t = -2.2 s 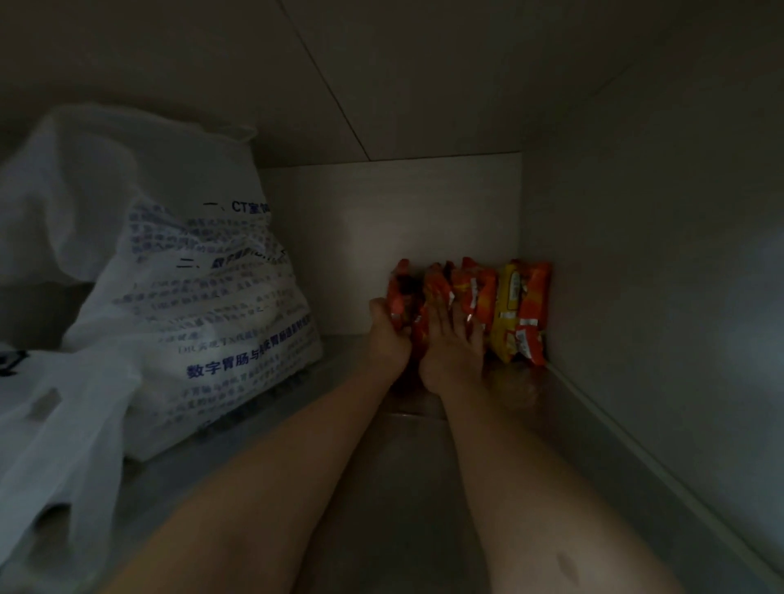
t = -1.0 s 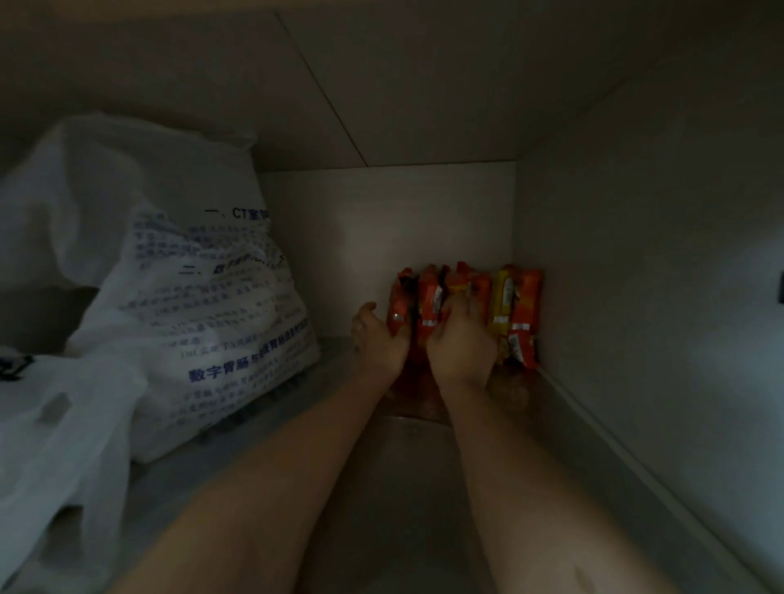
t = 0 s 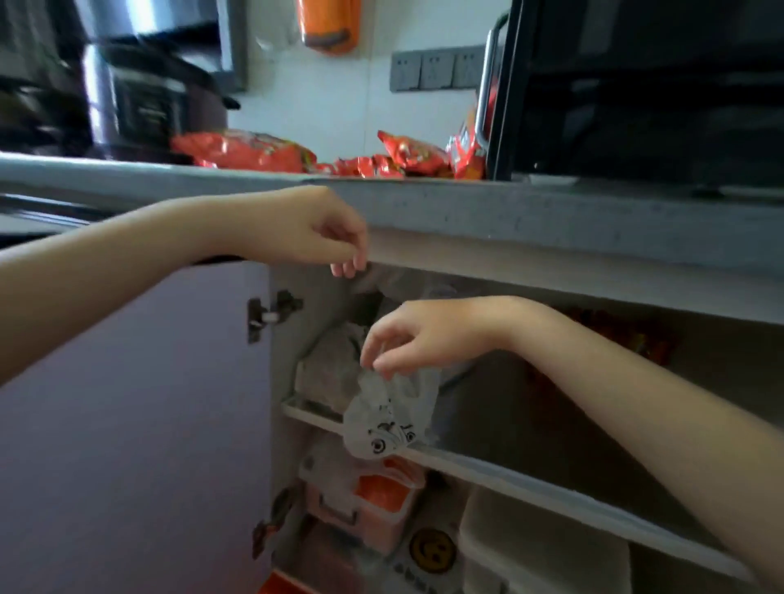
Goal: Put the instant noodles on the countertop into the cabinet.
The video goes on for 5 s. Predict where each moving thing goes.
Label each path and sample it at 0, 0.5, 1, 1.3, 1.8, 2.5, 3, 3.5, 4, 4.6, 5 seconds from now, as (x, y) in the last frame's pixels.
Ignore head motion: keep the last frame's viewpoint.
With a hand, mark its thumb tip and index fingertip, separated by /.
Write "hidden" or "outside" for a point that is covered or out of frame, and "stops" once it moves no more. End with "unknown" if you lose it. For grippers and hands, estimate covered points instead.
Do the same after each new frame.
red instant noodle packet: (251, 152) (247, 141) (259, 144) (268, 148) (261, 144) (311, 146) (302, 143) (222, 235) (337, 386) (446, 439) (466, 436)
red instant noodle packet: (414, 154) (414, 154) (414, 161) (416, 158) (358, 122) (329, 152) (344, 149) (295, 221) (379, 392) (450, 430) (458, 426)
left hand: (352, 256)/(361, 271) (272, 168)/(256, 129) (298, 173)/(277, 133) (295, 177)/(284, 140) (268, 152)/(285, 142) (319, 201)/(319, 151) (308, 183)/(292, 91) (273, 268)/(146, 138) (299, 456)/(311, 346) (443, 457)/(443, 423) (462, 456)/(450, 411)
right hand: (372, 362)/(360, 365) (356, 142)/(346, 158) (404, 172)/(390, 154) (414, 166)/(409, 146) (387, 62)/(373, 47) (375, 130)/(340, 113) (333, 167)/(343, 105) (301, 204)/(311, 183) (411, 300)/(412, 329) (500, 346)/(489, 353) (499, 410)/(504, 387)

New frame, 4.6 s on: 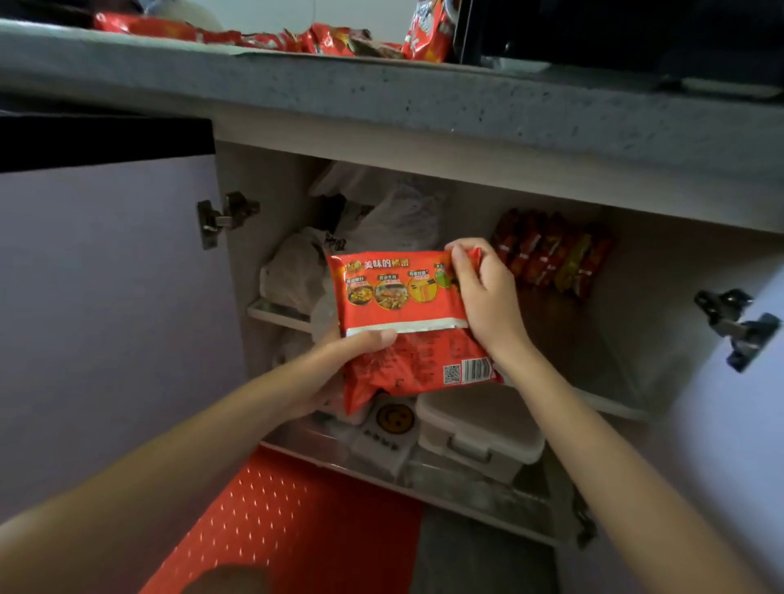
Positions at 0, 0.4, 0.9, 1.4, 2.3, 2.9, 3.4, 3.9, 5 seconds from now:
red instant noodle packet: (404, 328) (419, 325) (465, 315) (453, 261) (472, 236) (480, 234) (475, 234) (477, 235) (477, 251)
red instant noodle packet: (410, 325) (424, 321) (469, 313) (466, 259) (488, 239) (493, 236) (491, 236) (491, 238) (492, 255)
left hand: (401, 343)/(403, 317) (418, 342)/(409, 306) (461, 338)/(459, 297) (478, 282)/(439, 249) (502, 254)/(466, 229) (506, 252)/(472, 226) (492, 238)/(479, 225) (490, 237)/(478, 224) (419, 347)/(428, 346)
right hand: (457, 245)/(447, 253) (452, 302)/(459, 284) (506, 290)/(501, 283) (501, 302)/(520, 286) (501, 299)/(512, 288) (500, 297)/(510, 287) (501, 297)/(510, 288) (501, 298)/(510, 289) (445, 317)/(436, 312)

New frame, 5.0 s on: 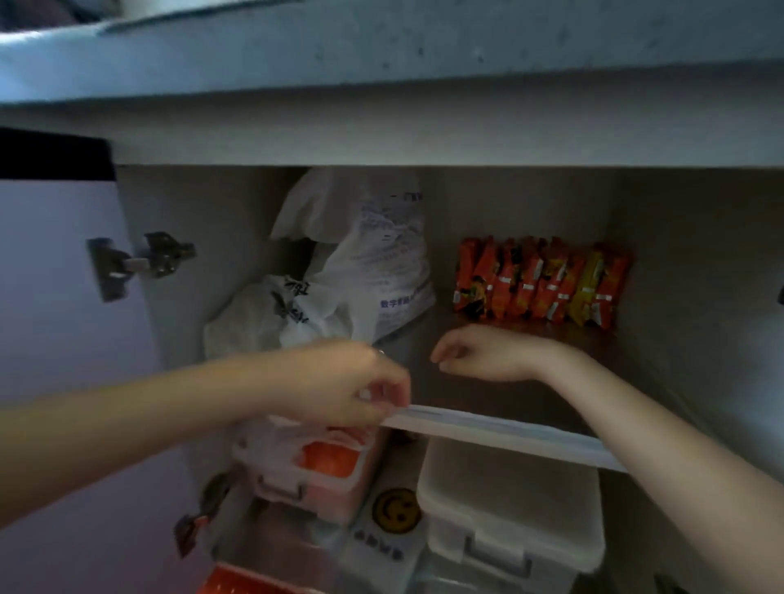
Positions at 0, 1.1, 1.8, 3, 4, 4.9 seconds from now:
red instant noodle packet: hidden (282, 36) outside outside outside (418, 280)
red instant noodle packet: hidden outside outside (311, 31) (153, 38) (530, 341)
left hand: (397, 408)/(412, 406) (152, 58)/(146, 56) (156, 47)/outside outside outside (413, 283)/(390, 273)
right hand: (437, 364)/(426, 360) (268, 58)/(266, 33) outside outside/(318, 2) (215, 101)/(133, 6) (535, 365)/(544, 328)

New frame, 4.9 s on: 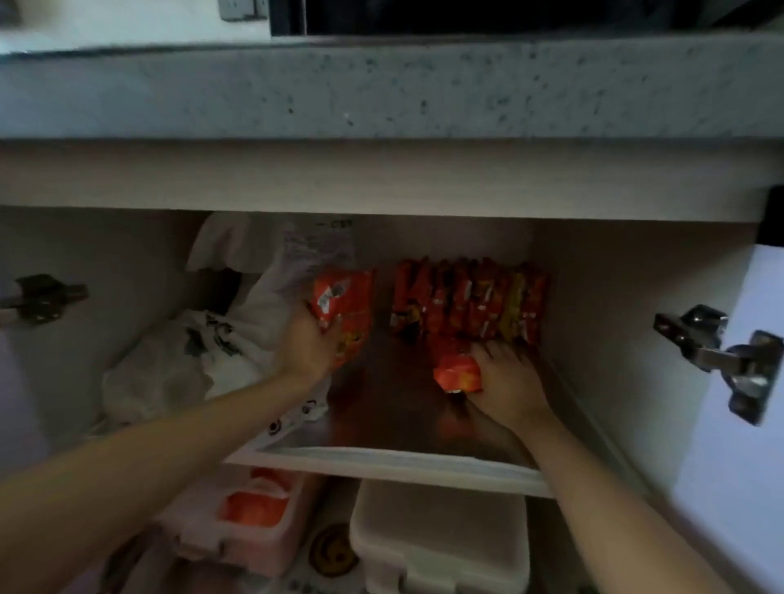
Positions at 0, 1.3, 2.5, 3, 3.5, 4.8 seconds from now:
red instant noodle packet: (342, 312) (382, 292) stops
red instant noodle packet: (456, 366) (458, 355) (528, 324) (533, 328) (531, 328) (544, 338)
left hand: (337, 315)/(315, 305) (376, 310)/(365, 283) (455, 329)/(459, 309) (477, 351)/(489, 337) (476, 349)/(487, 337) (167, 306)/(180, 309)
right hand: (461, 390)/(470, 352) (455, 371)/(461, 333) (521, 331)/(565, 310) (533, 328)/(575, 297) (526, 361)/(546, 316) (222, 327)/(208, 336)

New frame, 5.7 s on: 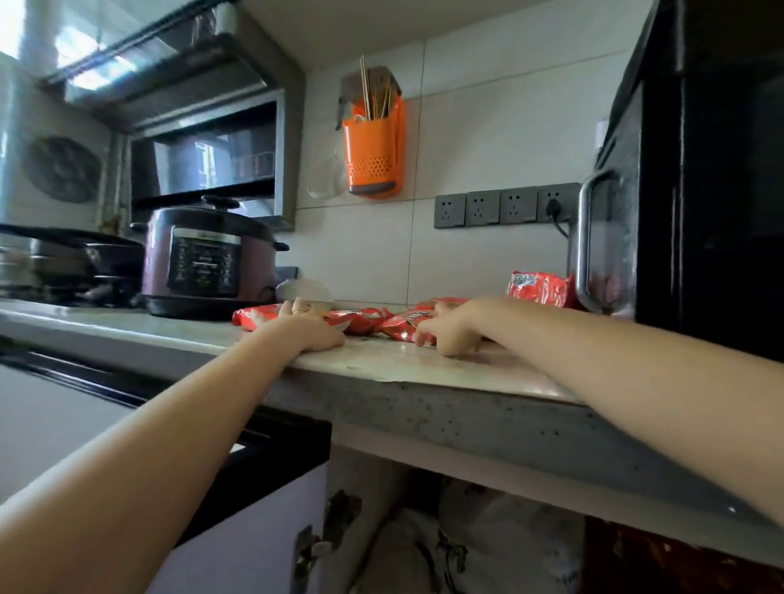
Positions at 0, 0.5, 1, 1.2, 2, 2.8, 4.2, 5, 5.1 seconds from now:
red instant noodle packet: (267, 318) (260, 320) (346, 273) (367, 272) outside outside outside outside outside
red instant noodle packet: (414, 325) (417, 329) (485, 264) (518, 248) outside outside outside outside outside
left hand: (340, 337)/(311, 304) (321, 335)/(297, 325) (316, 256)/(331, 265) (348, 261)/(378, 265) outside outside outside outside outside
right hand: (448, 341)/(416, 343) (434, 339)/(432, 331) (541, 181)/(515, 160) (575, 164)/(543, 167) outside outside outside stops

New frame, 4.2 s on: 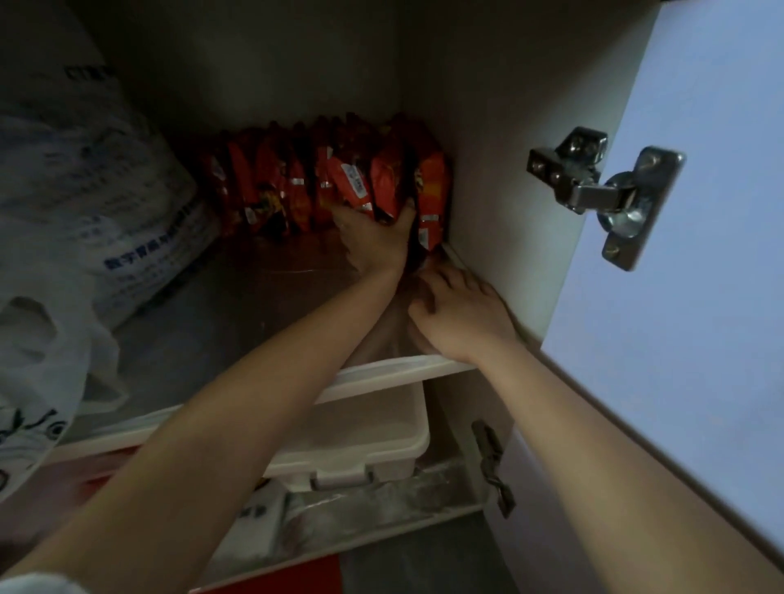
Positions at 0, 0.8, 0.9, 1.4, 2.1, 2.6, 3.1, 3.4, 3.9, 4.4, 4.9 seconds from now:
red instant noodle packet: (353, 186) (379, 180) (380, 180) (381, 182) (378, 200) (378, 200) hidden hidden hidden hidden hidden
red instant noodle packet: (390, 184) (407, 181) (408, 182) (409, 188) (407, 197) (407, 197) hidden hidden hidden hidden hidden
left hand: (409, 199)/(344, 196) (417, 207)/(364, 181) (418, 208)/(360, 182) (387, 190)/(373, 179) (358, 250)/(333, 188) outside unknown
right hand: (414, 293)/(418, 259) (413, 293)/(417, 257) (413, 294)/(418, 257) (413, 293)/(417, 258) (415, 295)/(416, 264) (267, 394)/(281, 366) unknown

